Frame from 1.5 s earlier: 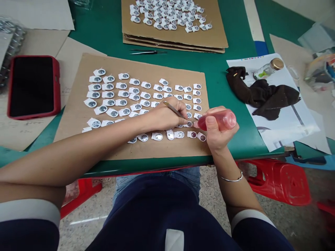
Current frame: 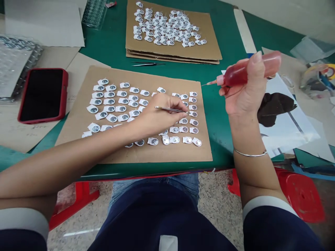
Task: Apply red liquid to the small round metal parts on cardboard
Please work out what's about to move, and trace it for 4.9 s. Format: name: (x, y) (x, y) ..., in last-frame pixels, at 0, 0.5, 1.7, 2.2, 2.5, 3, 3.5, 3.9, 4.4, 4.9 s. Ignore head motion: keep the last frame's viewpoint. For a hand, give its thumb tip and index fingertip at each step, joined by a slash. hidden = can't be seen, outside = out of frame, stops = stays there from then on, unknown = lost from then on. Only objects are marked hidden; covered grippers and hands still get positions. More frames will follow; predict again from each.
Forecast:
squeeze bottle of red liquid: (248, 70) (231, 87) (207, 98) (200, 103) (201, 103) (201, 102) (202, 100) (202, 101) (209, 108) (217, 115)
metal tweezers with yellowish end: (171, 109) (172, 132) (176, 147) (179, 155) (179, 154) (179, 154) (178, 154) (179, 153) (177, 130) (171, 129)
left hand: (186, 114)/(188, 115) (180, 126)/(181, 129) (179, 130)/(179, 135) (184, 134)/(182, 137) (183, 134)/(182, 136) (182, 134)/(182, 136) (183, 135)/(182, 135) (184, 134)/(182, 135) (177, 127)/(181, 130) (179, 126)/(181, 128)
right hand: (255, 58)/(238, 67) (239, 75)/(226, 84) (198, 95)/(199, 101) (187, 103)/(192, 105) (187, 103)/(193, 103) (189, 101)/(193, 101) stops

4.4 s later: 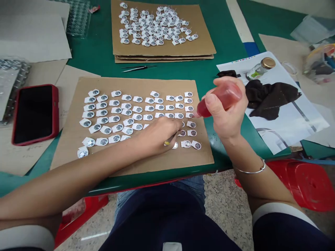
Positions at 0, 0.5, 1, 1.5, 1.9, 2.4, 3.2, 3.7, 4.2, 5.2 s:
squeeze bottle of red liquid: (205, 110) (213, 117) (210, 117) (210, 118) (209, 118) (209, 119) (208, 121) (205, 121) (205, 121) (222, 82)
metal tweezers with yellowish end: (173, 136) (166, 136) (167, 137) (167, 137) (167, 137) (167, 135) (166, 129) (165, 126) (165, 126) (168, 124)
left hand: (173, 133)/(177, 135) (175, 131)/(177, 133) (172, 133)/(176, 134) (172, 133)/(177, 134) (174, 132)/(178, 134) (175, 132)/(177, 135) (175, 129)/(178, 131) (175, 127)/(177, 130) (174, 127)/(177, 129) (176, 121)/(178, 121)

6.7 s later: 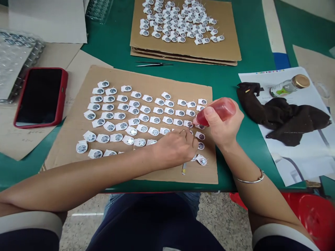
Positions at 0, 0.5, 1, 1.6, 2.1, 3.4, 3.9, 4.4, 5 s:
squeeze bottle of red liquid: (216, 112) (214, 113) (213, 113) (215, 111) (217, 110) (221, 112) (220, 113) (219, 115) (224, 114)
metal tweezers with yellowish end: (185, 163) (185, 163) (184, 163) (184, 163) (185, 162) (174, 134) (174, 133) (174, 131) (174, 129)
left hand: (189, 140)/(188, 143) (189, 140)/(188, 142) (189, 140)/(188, 143) (189, 140)/(187, 143) (188, 139)/(187, 142) (182, 131)/(187, 134) (183, 131)/(187, 134) stops
right hand: (205, 110)/(208, 109) (202, 111)/(208, 110) (202, 111)/(207, 110) (204, 108)/(209, 108) (204, 108)/(211, 107) (207, 109)/(214, 111) (205, 111)/(213, 113) (205, 112)/(212, 113) (210, 111)/(216, 112)

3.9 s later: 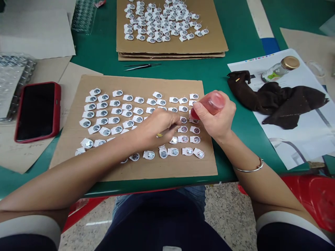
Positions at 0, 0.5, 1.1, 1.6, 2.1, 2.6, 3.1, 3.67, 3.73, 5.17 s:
squeeze bottle of red liquid: (208, 105) (208, 107) (212, 105) (207, 107) (206, 107) (204, 108) (205, 108) (235, 92) (236, 91) hidden
metal tweezers with yellowish end: (167, 130) (167, 129) (168, 127) (167, 125) (166, 123) (166, 121) (166, 120) (158, 116) (155, 114) (177, 130)
left hand: (175, 127)/(180, 129) (176, 126)/(180, 128) (176, 126)/(180, 127) (177, 124)/(180, 125) (178, 124)/(179, 126) (177, 123)/(178, 126) (177, 123)/(178, 125) (176, 115)/(178, 115) (174, 112)/(176, 112) (174, 125)/(184, 120)
right hand: (193, 105)/(202, 105) (193, 105)/(201, 106) (198, 104)/(205, 104) (194, 105)/(202, 106) (192, 106)/(199, 107) (191, 107)/(199, 106) (190, 110)/(198, 107) (248, 80)/(229, 90) (249, 79)/(230, 89) unknown

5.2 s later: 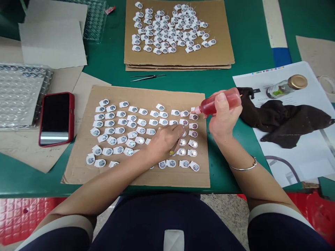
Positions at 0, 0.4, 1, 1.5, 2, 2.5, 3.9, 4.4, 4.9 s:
squeeze bottle of red liquid: hidden (213, 104) (202, 110) (201, 111) (202, 111) (203, 109) (212, 120) stops
metal tweezers with yellowish end: (176, 144) (180, 146) (183, 152) (183, 153) (183, 153) (183, 153) (172, 122) stops
left hand: (175, 139)/(184, 136) (175, 139)/(183, 137) (180, 137)/(183, 141) (181, 137)/(184, 141) (180, 137)/(183, 141) (181, 137)/(184, 140) (181, 125)/(182, 130) stops

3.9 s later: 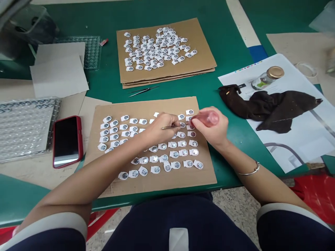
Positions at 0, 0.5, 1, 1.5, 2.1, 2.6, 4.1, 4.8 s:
squeeze bottle of red liquid: (205, 119) (207, 121) (205, 121) (204, 123) (204, 123) (204, 123) (200, 123) (218, 113)
metal tweezers with yellowish end: (170, 127) (170, 126) (170, 128) (170, 127) (170, 125) (170, 125) (168, 118) (167, 118)
left hand: (179, 128)/(180, 132) (179, 128)/(180, 131) (178, 128)/(179, 132) (178, 128)/(180, 131) (179, 128)/(180, 130) (178, 129)/(179, 131) (179, 125)/(178, 125) (179, 125)/(177, 124)
right hand: (194, 120)/(202, 112) (195, 120)/(202, 117) (194, 120)/(201, 117) (192, 124)/(200, 119) (192, 124)/(199, 119) (193, 123)/(199, 120) (190, 125)/(196, 121) (213, 110)/(214, 107)

